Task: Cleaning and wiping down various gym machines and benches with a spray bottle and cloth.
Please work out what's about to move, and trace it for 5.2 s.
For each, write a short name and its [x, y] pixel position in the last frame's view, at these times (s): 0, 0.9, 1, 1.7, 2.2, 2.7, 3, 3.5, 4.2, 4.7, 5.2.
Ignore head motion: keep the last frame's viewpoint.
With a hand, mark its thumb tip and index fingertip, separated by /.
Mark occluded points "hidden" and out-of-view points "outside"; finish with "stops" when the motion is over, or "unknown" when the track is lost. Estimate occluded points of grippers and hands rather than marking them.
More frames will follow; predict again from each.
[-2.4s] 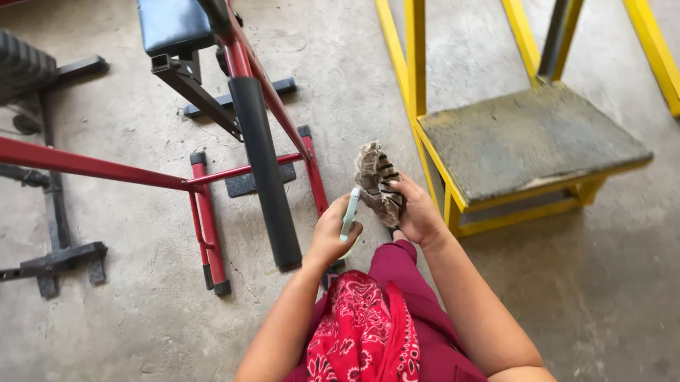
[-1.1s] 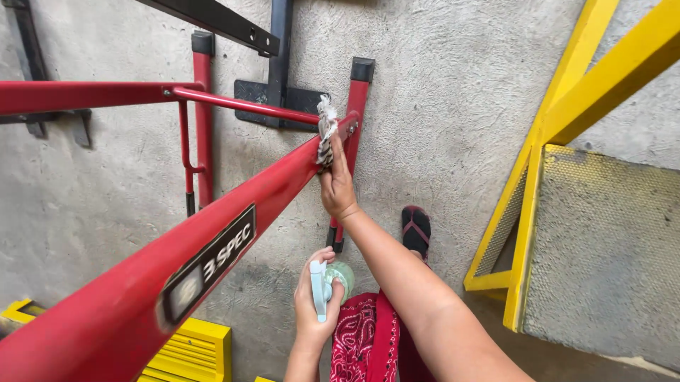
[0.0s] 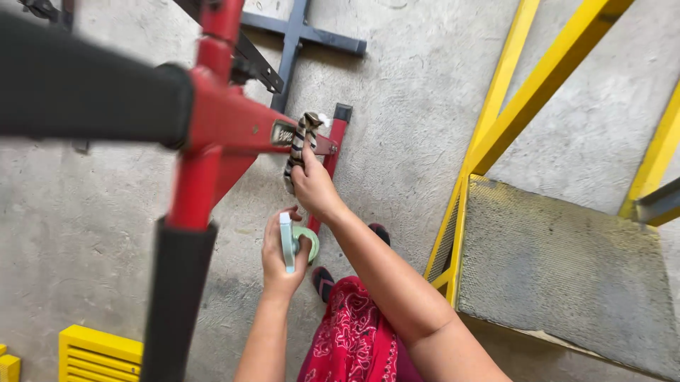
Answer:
pale green spray bottle: [294, 243] [303, 336] [311, 329] [301, 361] outside outside outside [287, 361] [417, 271] [495, 220] [504, 157]
striped cleaning cloth: [302, 146] [301, 252] [268, 286] [274, 330] [262, 315] [251, 315] [257, 314] [311, 279] [452, 229] [554, 198] [576, 127]
left hand: [307, 236]/[296, 215] [316, 329]/[315, 309] [327, 322]/[322, 301] [308, 346]/[295, 329] outside outside outside [300, 361]/[299, 331] [433, 279]/[436, 243] [491, 238]/[510, 204] [505, 169]/[538, 143]
right hand: [295, 167]/[300, 133] [320, 281]/[297, 246] [307, 311]/[276, 279] [240, 342]/[251, 303] [222, 336]/[234, 318] [214, 335]/[234, 315] [215, 335]/[229, 305] [297, 287]/[307, 264] [482, 232]/[457, 245] [559, 223]/[548, 201] [586, 132]/[572, 122]

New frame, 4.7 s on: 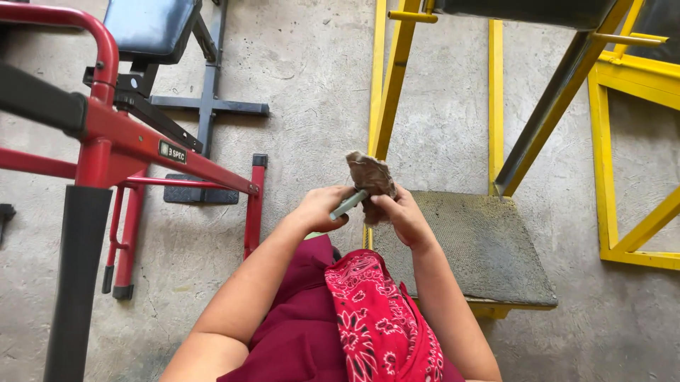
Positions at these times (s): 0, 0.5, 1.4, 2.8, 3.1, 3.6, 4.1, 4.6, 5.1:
pale green spray bottle: [345, 207] [347, 164] [277, 18] outside outside outside outside outside outside
striped cleaning cloth: [371, 181] [381, 137] outside outside outside outside outside outside outside
left hand: [344, 220]/[354, 194] [349, 172]/[368, 152] [287, 24]/[286, 10] outside outside outside outside outside outside
right hand: [376, 197]/[370, 186] [386, 139]/[381, 135] outside outside outside outside outside outside outside

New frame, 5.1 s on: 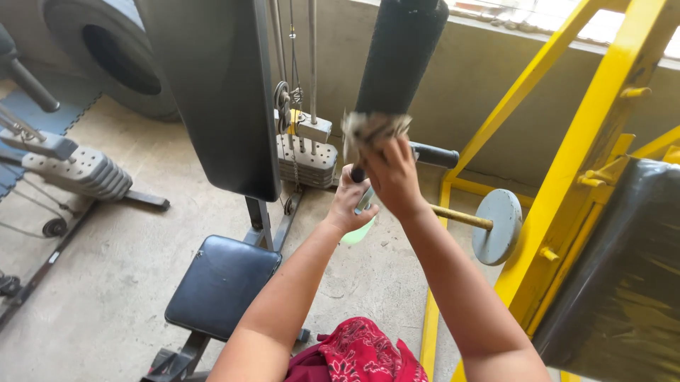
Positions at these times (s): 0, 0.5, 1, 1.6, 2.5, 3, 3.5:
pale green spray bottle: [361, 215] [362, 212] [363, 210] [366, 203] [370, 202] [369, 199] [370, 205]
striped cleaning cloth: [374, 135] outside [427, 37] outside outside outside [390, 41]
right hand: [368, 162]/[364, 141] [386, 44]/[398, 5] [408, 67]/[417, 42] outside outside outside [371, 90]/[361, 50]

